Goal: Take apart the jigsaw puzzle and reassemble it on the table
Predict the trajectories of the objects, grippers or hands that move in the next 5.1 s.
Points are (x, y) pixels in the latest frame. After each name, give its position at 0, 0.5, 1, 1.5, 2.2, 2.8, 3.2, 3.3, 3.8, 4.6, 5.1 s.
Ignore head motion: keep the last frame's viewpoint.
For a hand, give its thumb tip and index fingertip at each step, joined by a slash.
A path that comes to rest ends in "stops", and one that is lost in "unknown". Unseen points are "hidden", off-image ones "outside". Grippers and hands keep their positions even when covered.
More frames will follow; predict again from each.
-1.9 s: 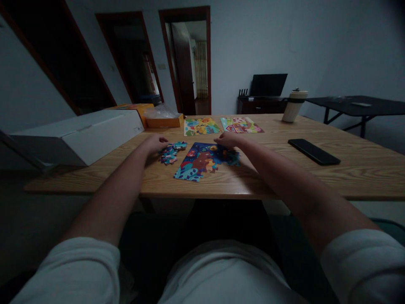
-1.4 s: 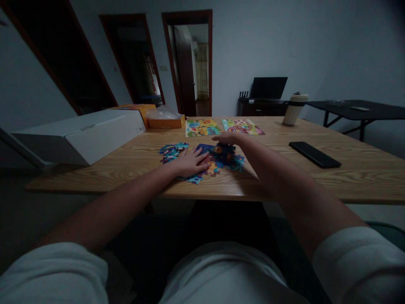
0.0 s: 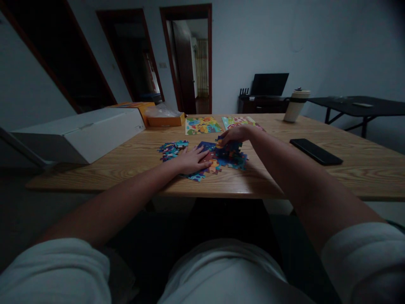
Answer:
blue jigsaw puzzle: (212, 159) (214, 158) (213, 158) (213, 160) (210, 162) (210, 162) (210, 162) (210, 162) (210, 162) (210, 165) (205, 166)
dark blue and orange puzzle section: (228, 144) (224, 140) (221, 134) (228, 125) (222, 131) (216, 136) (183, 127) (175, 132) hidden hidden hidden
dark blue and red puzzle pieces: hidden hidden hidden hidden hidden hidden hidden hidden (223, 155) (225, 143) (219, 136)
left hand: (213, 163)/(210, 151) (213, 161)/(209, 148) (212, 156)/(211, 144) (212, 162)/(212, 151) (223, 132)/(220, 133) (219, 139)/(215, 132) (188, 130)/(184, 129) (179, 134)/(176, 132) (194, 142)/(193, 135) (223, 140)/(222, 143) (218, 135)/(215, 137)
right hand: (219, 149)/(218, 146) (220, 146)/(219, 142) (219, 141)/(217, 134) (228, 130)/(226, 122) (224, 131)/(222, 131) (224, 138)/(220, 141) (228, 152)/(227, 145) (230, 154)/(228, 146) (228, 157)/(227, 149) (229, 135)/(224, 134) (223, 148)/(223, 139)

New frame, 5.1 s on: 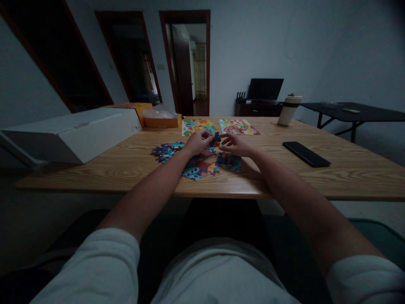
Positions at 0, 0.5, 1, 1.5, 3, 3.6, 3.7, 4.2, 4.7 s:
dark blue and red puzzle pieces: (215, 139) (210, 132) (219, 141) (223, 141) (228, 136) (227, 141) (227, 142) (219, 142) (219, 146)
left hand: (214, 137)/(211, 139) (209, 133)/(206, 135) (219, 141)/(214, 142) (212, 154)/(212, 148) (214, 152)/(215, 140) (209, 158)/(216, 151) (210, 158)/(216, 150) (221, 147)/(222, 140) (223, 157)/(225, 139)
right hand: (219, 150)/(219, 141) (222, 164)/(220, 153) (221, 145)/(223, 135) (219, 145)/(219, 138) (224, 136)/(225, 129) (228, 138)/(227, 134) (228, 139)/(227, 136) (223, 138)/(223, 136) (222, 139)/(220, 137)

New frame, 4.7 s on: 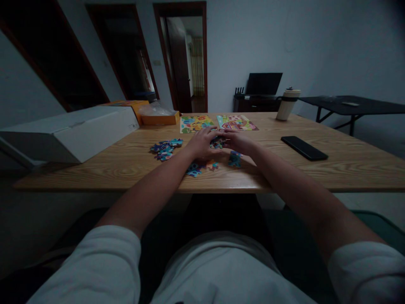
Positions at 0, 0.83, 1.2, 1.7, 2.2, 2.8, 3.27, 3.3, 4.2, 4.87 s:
blue jigsaw puzzle: (199, 166) (199, 166) (199, 166) (199, 166) (199, 166) (195, 180) (200, 171) (201, 170) stops
dark blue and red puzzle pieces: (218, 142) (217, 146) (216, 141) (171, 128) hidden hidden hidden hidden hidden hidden
left hand: (221, 153)/(224, 135) (222, 155)/(229, 136) (219, 146)/(222, 135) (179, 130)/(172, 128) (178, 138)/(173, 136) (188, 196)/(198, 179) (193, 177)/(200, 175) (194, 175)/(200, 172) (201, 182)/(202, 166) (209, 175)/(205, 168)
right hand: (220, 135)/(218, 133) (216, 144)/(214, 139) (216, 143)/(213, 139) (221, 141)/(218, 137) (216, 147)/(214, 145) (205, 197)/(195, 178) (208, 176)/(205, 174) (209, 173)/(207, 172) (229, 166)/(220, 164) (224, 161)/(215, 153)

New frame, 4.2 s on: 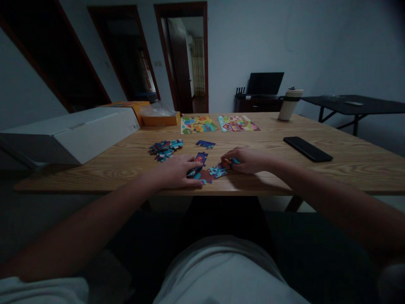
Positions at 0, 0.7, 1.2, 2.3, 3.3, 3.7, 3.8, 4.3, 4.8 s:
blue jigsaw puzzle: (202, 174) (204, 171) (202, 170) (200, 172) (200, 172) (202, 170) (204, 170) (202, 158) (205, 148)
left hand: (202, 185)/(203, 168) (210, 177)/(206, 170) (208, 177)/(205, 167) (201, 180)/(202, 175) (207, 182)/(211, 169) (208, 177)/(208, 176) (207, 176)/(206, 176) (197, 159)/(202, 159) (200, 146)/(207, 143)
right hand: (231, 168)/(221, 165) (225, 162)/(216, 155) (216, 166)/(210, 164) (214, 180)/(210, 171) (222, 152)/(224, 146) (222, 160)/(223, 153) (221, 160)/(222, 154) (220, 155)/(221, 149) (215, 161)/(211, 155)

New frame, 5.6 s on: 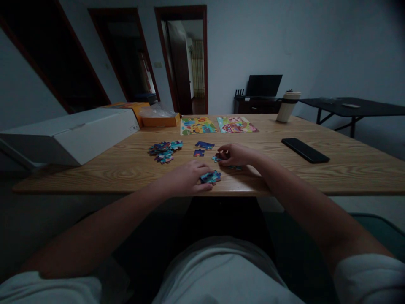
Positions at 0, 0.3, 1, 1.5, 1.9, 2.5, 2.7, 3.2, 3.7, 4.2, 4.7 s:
blue jigsaw puzzle: (211, 177) (214, 180) (217, 168) (219, 169) (219, 169) (219, 169) (218, 169) (216, 168) (216, 168) (217, 165) (218, 170)
teal and blue puzzle strip: (235, 161) (235, 161) (235, 161) (235, 157) (234, 158) (230, 146) (227, 147) (221, 146) (218, 145) hidden hidden
left hand: (212, 187)/(215, 176) (214, 192)/(216, 183) (211, 166)/(215, 164) (222, 175)/(222, 168) (220, 174)/(222, 167) (220, 174)/(222, 168) (221, 174)/(221, 163) (217, 150)/(219, 147) (219, 143)/(218, 141) (218, 169)/(221, 160) (222, 175)/(222, 167)
right hand: (221, 164)/(220, 159) (216, 166)/(220, 164) (228, 147)/(221, 144) (233, 160)/(236, 155) (234, 157)/(235, 151) (233, 139)/(235, 136) (231, 139)/(234, 135) (225, 143)/(231, 138) (224, 143)/(224, 142) (222, 154)/(223, 157) (208, 150)/(207, 146)

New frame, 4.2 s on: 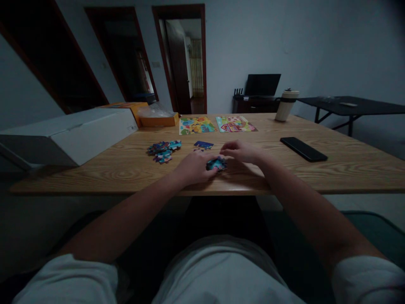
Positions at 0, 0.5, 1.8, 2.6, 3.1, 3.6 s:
blue jigsaw puzzle: (216, 165) (218, 170) (215, 169) (215, 169) (170, 157) (169, 147)
dark blue puzzle corner pieces: (203, 144) (203, 146) (217, 151) (216, 148) (207, 152) (191, 154)
left hand: (218, 169)/(220, 160) (221, 175)/(221, 167) (218, 176)/(218, 167) (218, 176)/(217, 166) (176, 163)/(173, 154) (173, 148)/(170, 142)
right hand: (222, 154)/(222, 157) (207, 150)/(207, 146) (222, 159)/(219, 157) (219, 149)/(217, 146) (204, 154)/(205, 142) (192, 162)/(190, 151)

